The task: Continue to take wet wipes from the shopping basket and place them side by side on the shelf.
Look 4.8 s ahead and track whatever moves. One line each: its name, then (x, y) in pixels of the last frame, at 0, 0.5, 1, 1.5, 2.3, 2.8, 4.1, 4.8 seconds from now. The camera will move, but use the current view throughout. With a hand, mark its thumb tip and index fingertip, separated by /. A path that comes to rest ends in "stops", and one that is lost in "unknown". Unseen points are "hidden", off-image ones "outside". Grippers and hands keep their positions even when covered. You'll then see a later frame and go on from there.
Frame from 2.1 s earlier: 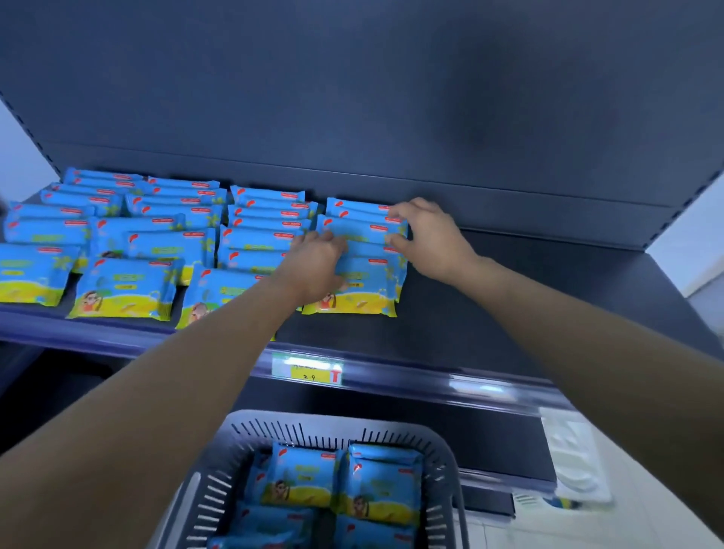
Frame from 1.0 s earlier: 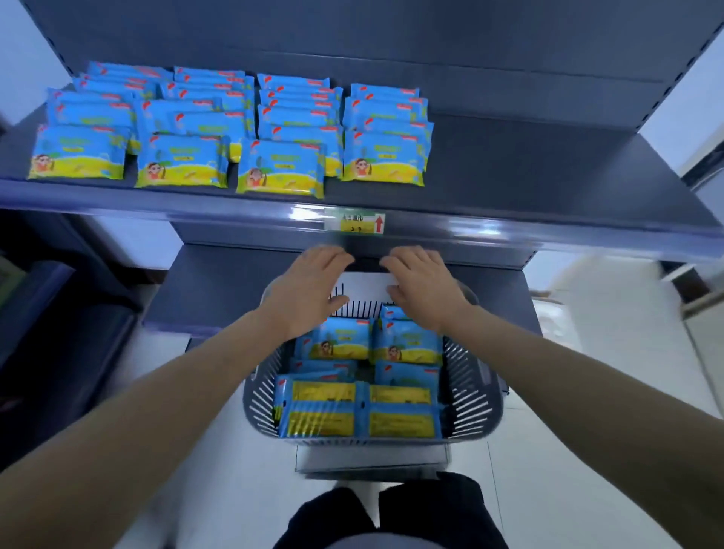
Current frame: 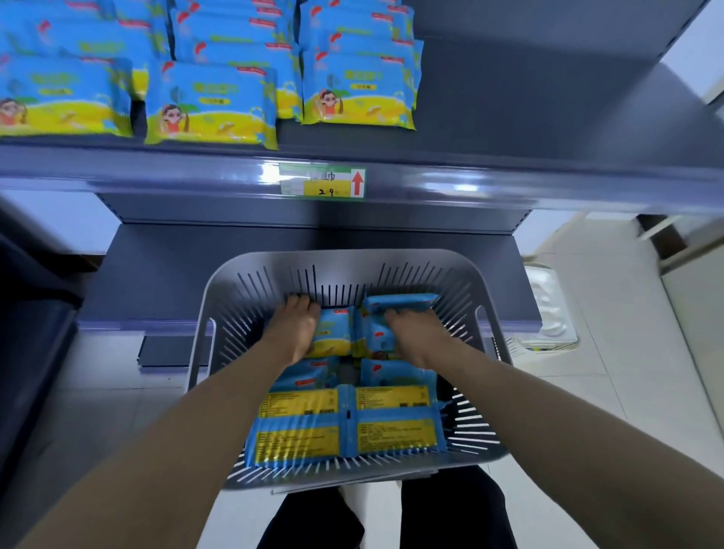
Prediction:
blue and yellow wet wipes pack: (382, 334) (380, 233) (378, 95) (367, 59) (381, 67) stops
blue and yellow wet wipes pack: (327, 333) (321, 341) (332, 171) (347, 101) (367, 114) (347, 104) stops
blue and yellow wet wipes pack: (400, 301) (400, 301) (400, 301) (400, 301) (400, 301) (400, 301) (385, 325) (384, 311)
left hand: (303, 329)/(312, 306) (299, 315)/(306, 309) (300, 151)/(301, 133) (322, 63)/(323, 40) (364, 51)/outside (349, 281)/(350, 238) (321, 355)/(327, 317) (305, 381)/(298, 380)
right hand: (404, 337)/(391, 315) (412, 227)/(387, 198) (391, 79)/(352, 47) (364, 70)/(376, 6) (434, 38)/outside (414, 274)/(402, 233) (419, 342)/(402, 312) (405, 315)/(396, 291)

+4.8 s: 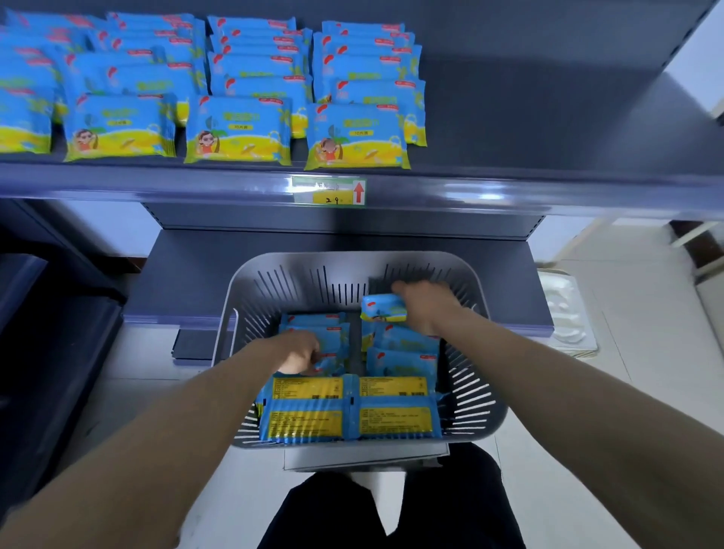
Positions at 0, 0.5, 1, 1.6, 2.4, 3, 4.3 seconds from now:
blue and yellow wet wipes pack: (388, 308) (393, 213) (482, 74) (520, 22) (464, 38) hidden hidden
blue and yellow wet wipes pack: (318, 362) (329, 298) (383, 121) (512, 92) (481, 88) (479, 67) (457, 63)
left hand: (315, 369)/(309, 368) (345, 263)/(332, 258) (382, 82)/(388, 75) (526, 70)/(530, 71) (482, 76)/(494, 43) (477, 53)/(475, 23) (340, 308)/(341, 265)
right hand: (407, 311)/(399, 290) (425, 202)/(399, 171) (509, 66)/(497, 28) (547, 8)/outside (479, 24)/(470, 4) outside (398, 294)/(386, 264)

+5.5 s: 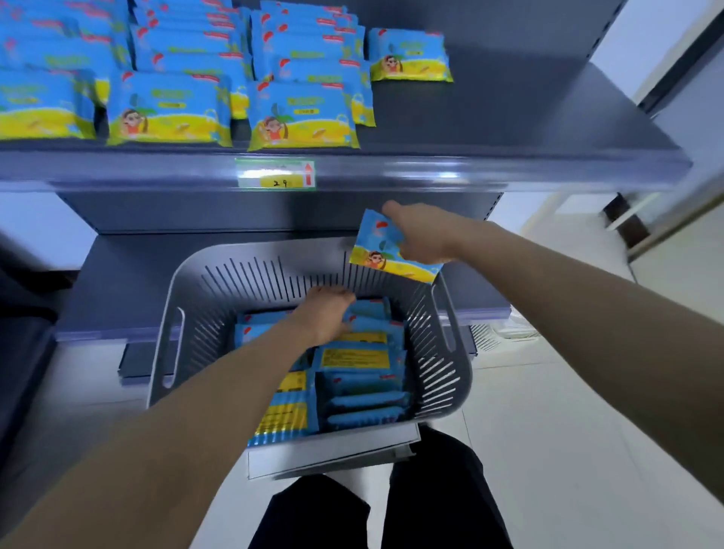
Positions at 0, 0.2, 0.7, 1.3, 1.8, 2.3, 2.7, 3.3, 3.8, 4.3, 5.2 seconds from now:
blue and yellow wet wipes pack: (394, 249) (398, 250) (388, 236) (460, 37) (453, 57) (416, 43) stops
blue and yellow wet wipes pack: (356, 359) (360, 358) (349, 326) (382, 177) (447, 80) (443, 74) (426, 80) (420, 79) stops
left hand: (356, 320)/(352, 298) (368, 359)/(361, 327) (334, 321)/(327, 324) (370, 166)/(357, 173) (426, 72)/(414, 77) (421, 66)/(420, 58) (408, 60)/(408, 43) outside outside (301, 291)/(297, 244) (318, 331)/(320, 296)
right hand: (404, 240)/(391, 216) (413, 246)/(398, 223) (402, 229)/(378, 199) (485, 6)/outside (458, 45)/(447, 24) (427, 34)/(418, 25) (431, 16)/(418, 6) outside outside (350, 263)/(340, 231) (363, 363)/(369, 356)

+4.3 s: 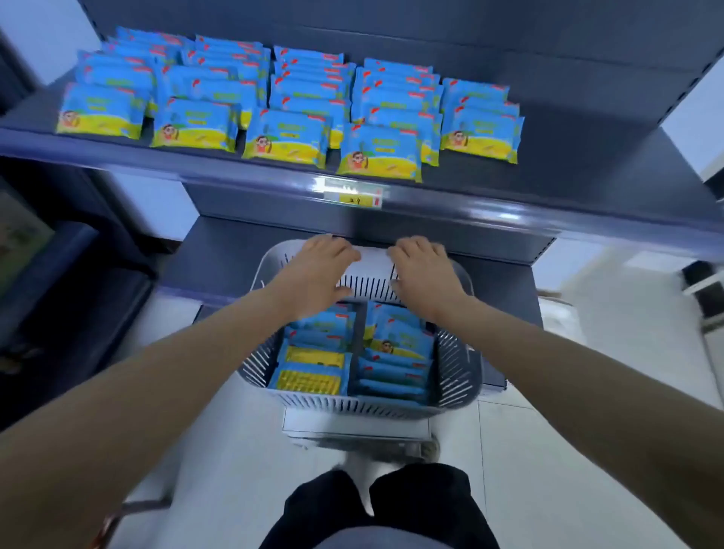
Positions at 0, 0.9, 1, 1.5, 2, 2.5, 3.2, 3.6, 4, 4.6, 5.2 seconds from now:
blue and yellow wet wipes pack: (400, 341) (389, 346) (389, 345) (428, 272) (431, 267) (502, 157) (486, 138) (484, 114) stops
blue and yellow wet wipes pack: hidden (397, 315) (397, 315) (397, 315) (410, 332) (475, 227) (527, 120) (503, 124) (494, 136) (481, 146) (481, 146)
left hand: (352, 287)/(355, 252) (357, 325)/(364, 297) (356, 325)/(363, 297) (383, 319)/(385, 299) (389, 347)/(387, 330) (431, 249)/(427, 236) (472, 152)/(470, 135) (476, 134)/(472, 119) (477, 121)/(473, 92) (444, 14)/outside (327, 291)/(331, 254)
right hand: (393, 274)/(390, 247) (389, 362)/(395, 358) (393, 361)/(395, 358) (437, 261)/(427, 240) (448, 256)/(428, 240) (535, 133)/(502, 110) (491, 135)/(493, 115) (490, 105)/(489, 89) (521, 67)/(519, 49) outside (372, 275)/(366, 249)

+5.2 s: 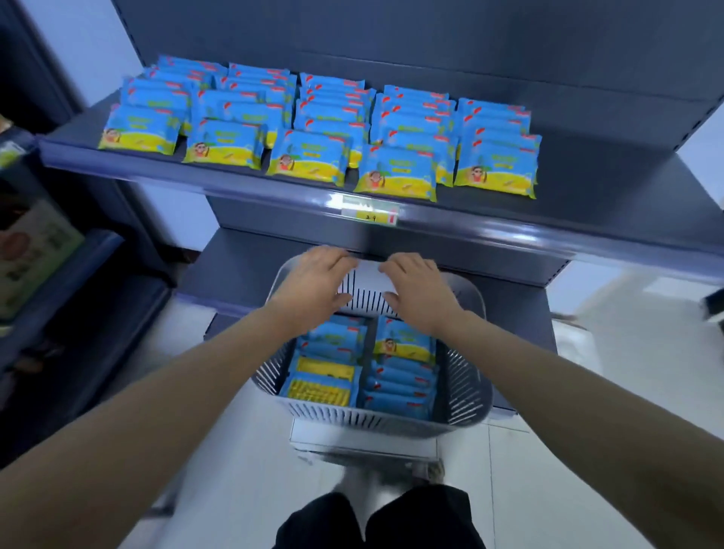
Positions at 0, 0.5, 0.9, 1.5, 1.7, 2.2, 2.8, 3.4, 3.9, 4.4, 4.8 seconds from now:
blue and yellow wet wipes pack: (405, 364) (405, 364) (390, 371) (410, 322) (427, 304) (431, 316) (485, 209) (513, 169) (499, 145) (513, 139) hidden
blue and yellow wet wipes pack: hidden hidden hidden (402, 370) (402, 370) (400, 389) (439, 285) (496, 184) (496, 161) (508, 174) (488, 177)
left hand: (341, 303)/(346, 268) (339, 337)/(342, 306) (348, 339)/(354, 313) (372, 343)/(377, 322) (387, 367)/(391, 352) (372, 406)/(371, 391) (424, 271)/(420, 262) (469, 176)/(466, 165) (478, 153)/(473, 145) (491, 154)/(487, 117) (460, 120)/(448, 68)
right hand: (385, 290)/(380, 264) (385, 358)/(384, 343) (398, 378)/(391, 372) (423, 319)/(417, 297) (442, 303)/(432, 278) (447, 319)/(437, 294) (507, 210)/(480, 184) (516, 172)/(510, 153) (503, 148)/(507, 126) (533, 102)/(534, 74) (498, 109)/(512, 65)

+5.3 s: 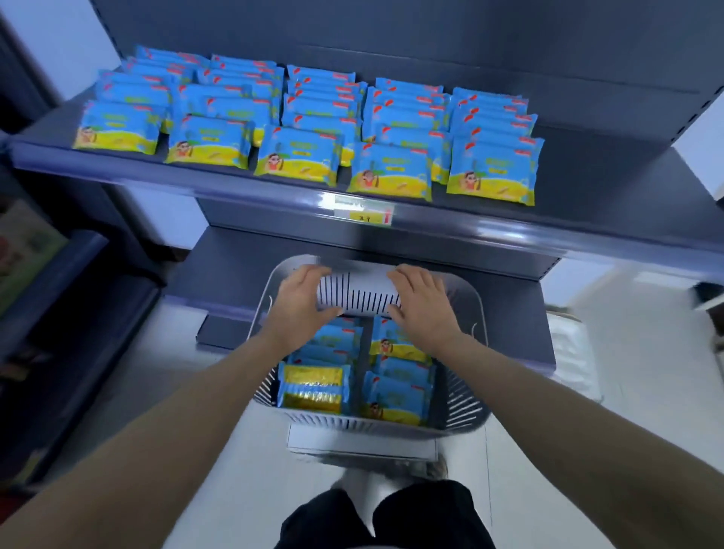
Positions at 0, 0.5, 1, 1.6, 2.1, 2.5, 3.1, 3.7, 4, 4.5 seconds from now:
blue and yellow wet wipes pack: (396, 340) (396, 340) (393, 342) (398, 351) (398, 320) (398, 320) (428, 246) (499, 173) (496, 158) (523, 152)
blue and yellow wet wipes pack: (336, 337) (336, 337) (336, 337) (338, 339) (337, 342) (336, 344) (374, 292) (454, 196) (466, 181) (489, 184)
left hand: (341, 307)/(328, 269) (341, 345)/(334, 311) (343, 338)/(340, 303) (335, 333)/(331, 303) (333, 345)/(330, 315) (332, 345)/(321, 327) (364, 292)/(359, 280) (444, 194)/(434, 182) (460, 178)/(452, 165) (498, 173)/(487, 150)
right hand: (392, 310)/(394, 280) (389, 352)/(392, 319) (397, 344)/(406, 318) (406, 352)/(409, 335) (420, 320)/(409, 303) (423, 320)/(412, 304) (447, 246)/(446, 223) (507, 176)/(507, 150) (496, 162)/(511, 122) (555, 124)/(555, 111)

